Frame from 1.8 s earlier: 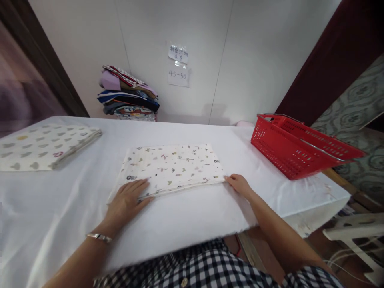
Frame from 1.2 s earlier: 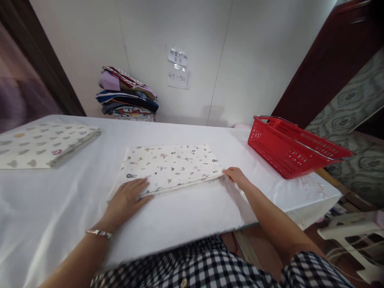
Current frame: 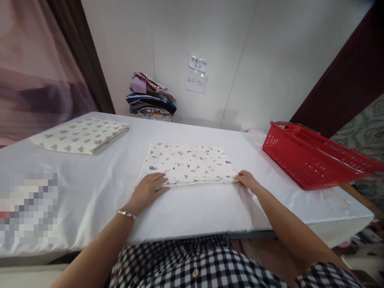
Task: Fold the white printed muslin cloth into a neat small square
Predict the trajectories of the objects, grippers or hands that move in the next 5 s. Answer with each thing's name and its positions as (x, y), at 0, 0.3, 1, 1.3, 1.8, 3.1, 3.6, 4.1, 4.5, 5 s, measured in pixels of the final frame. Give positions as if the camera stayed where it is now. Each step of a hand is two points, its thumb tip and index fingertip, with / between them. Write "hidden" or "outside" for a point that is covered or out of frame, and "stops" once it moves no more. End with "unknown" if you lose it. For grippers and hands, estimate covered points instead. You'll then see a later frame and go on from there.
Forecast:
left hand: (168, 188)/(167, 179) (170, 187)/(169, 178) (188, 183)/(189, 182) (189, 182)/(186, 185) (187, 180)/(186, 183) (186, 184)/(185, 187) (169, 178)/(167, 184) (159, 169)/(156, 163) stops
right hand: (235, 178)/(237, 177) (235, 176)/(234, 170) (213, 181)/(210, 180) (213, 180)/(210, 180) (215, 179)/(211, 180) (209, 188)/(202, 183) (195, 195)/(190, 182) (195, 195)/(190, 182) (208, 171)/(207, 163) (219, 167)/(220, 161)

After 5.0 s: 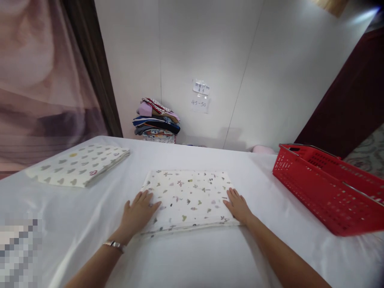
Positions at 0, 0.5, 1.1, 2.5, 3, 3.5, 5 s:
white muslin cloth with small prints: (188, 198) (190, 199) (196, 204) (189, 202) (192, 200) (187, 200) (193, 201)
left hand: (157, 205)/(152, 195) (155, 207)/(150, 194) (168, 178)/(160, 172) (167, 179)/(160, 172) (167, 178)/(160, 172) (147, 195)/(139, 189) (142, 202)/(140, 210)
right hand: (225, 201)/(227, 192) (216, 180)/(219, 173) (217, 183)/(220, 176) (186, 182)/(188, 174) (215, 183)/(218, 177) (210, 185)/(213, 177) (175, 193)/(175, 190)

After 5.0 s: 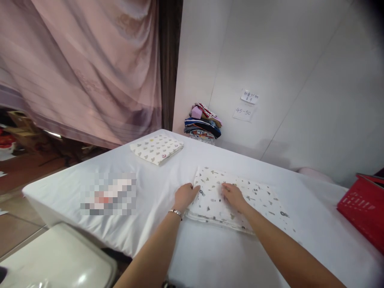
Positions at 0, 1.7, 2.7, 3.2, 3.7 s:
white muslin cloth with small prints: (240, 202) (230, 203) (229, 203) (225, 201) (229, 203)
right hand: (223, 189)/(221, 186) (198, 177)/(198, 180) (200, 168)/(203, 170) unknown

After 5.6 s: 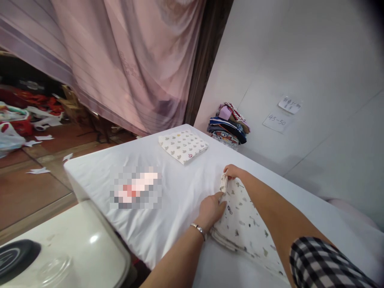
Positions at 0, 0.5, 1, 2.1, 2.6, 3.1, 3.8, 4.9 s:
left hand: (224, 203)/(223, 194) (226, 204)/(226, 195) (226, 205)/(227, 195) (227, 205)/(227, 194) (228, 202)/(222, 192) (228, 202)/(223, 194) (226, 198)/(224, 200) (225, 198)/(225, 202)

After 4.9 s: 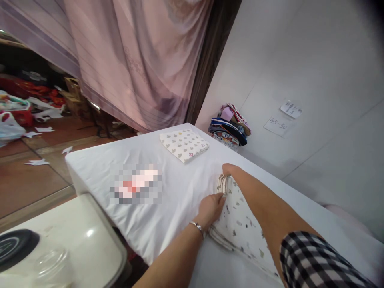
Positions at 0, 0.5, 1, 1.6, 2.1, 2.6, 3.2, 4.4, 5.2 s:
white muslin cloth with small prints: (260, 230) (260, 228) (259, 229) (260, 223) (259, 225) (259, 225) (259, 223) (257, 224) (256, 221)
left hand: (224, 198)/(223, 202) (223, 199)/(222, 200) (222, 200)/(218, 191) (218, 200)/(216, 195) (218, 201)/(216, 199) (218, 201)/(217, 199) (219, 200)/(216, 198) (218, 199)/(216, 200) (216, 200)/(215, 201)
right hand: (220, 173)/(222, 171) (220, 170)/(222, 167) (217, 167)/(218, 167) (221, 179)/(217, 175) (218, 174)/(221, 178) unknown

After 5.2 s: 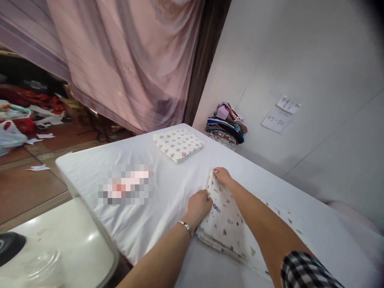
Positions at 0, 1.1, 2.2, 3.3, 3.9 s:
white muslin cloth with small prints: (249, 220) (249, 220) (257, 227) (274, 243) (276, 246)
left hand: (208, 199)/(207, 200) (208, 199)/(208, 200) (208, 198)/(207, 201) (201, 232)/(198, 236) (201, 231)/(200, 229)
right hand: (215, 173)/(213, 172) (213, 171)/(210, 172) (224, 235)/(220, 218) (224, 244)/(218, 236) (213, 230)/(208, 231)

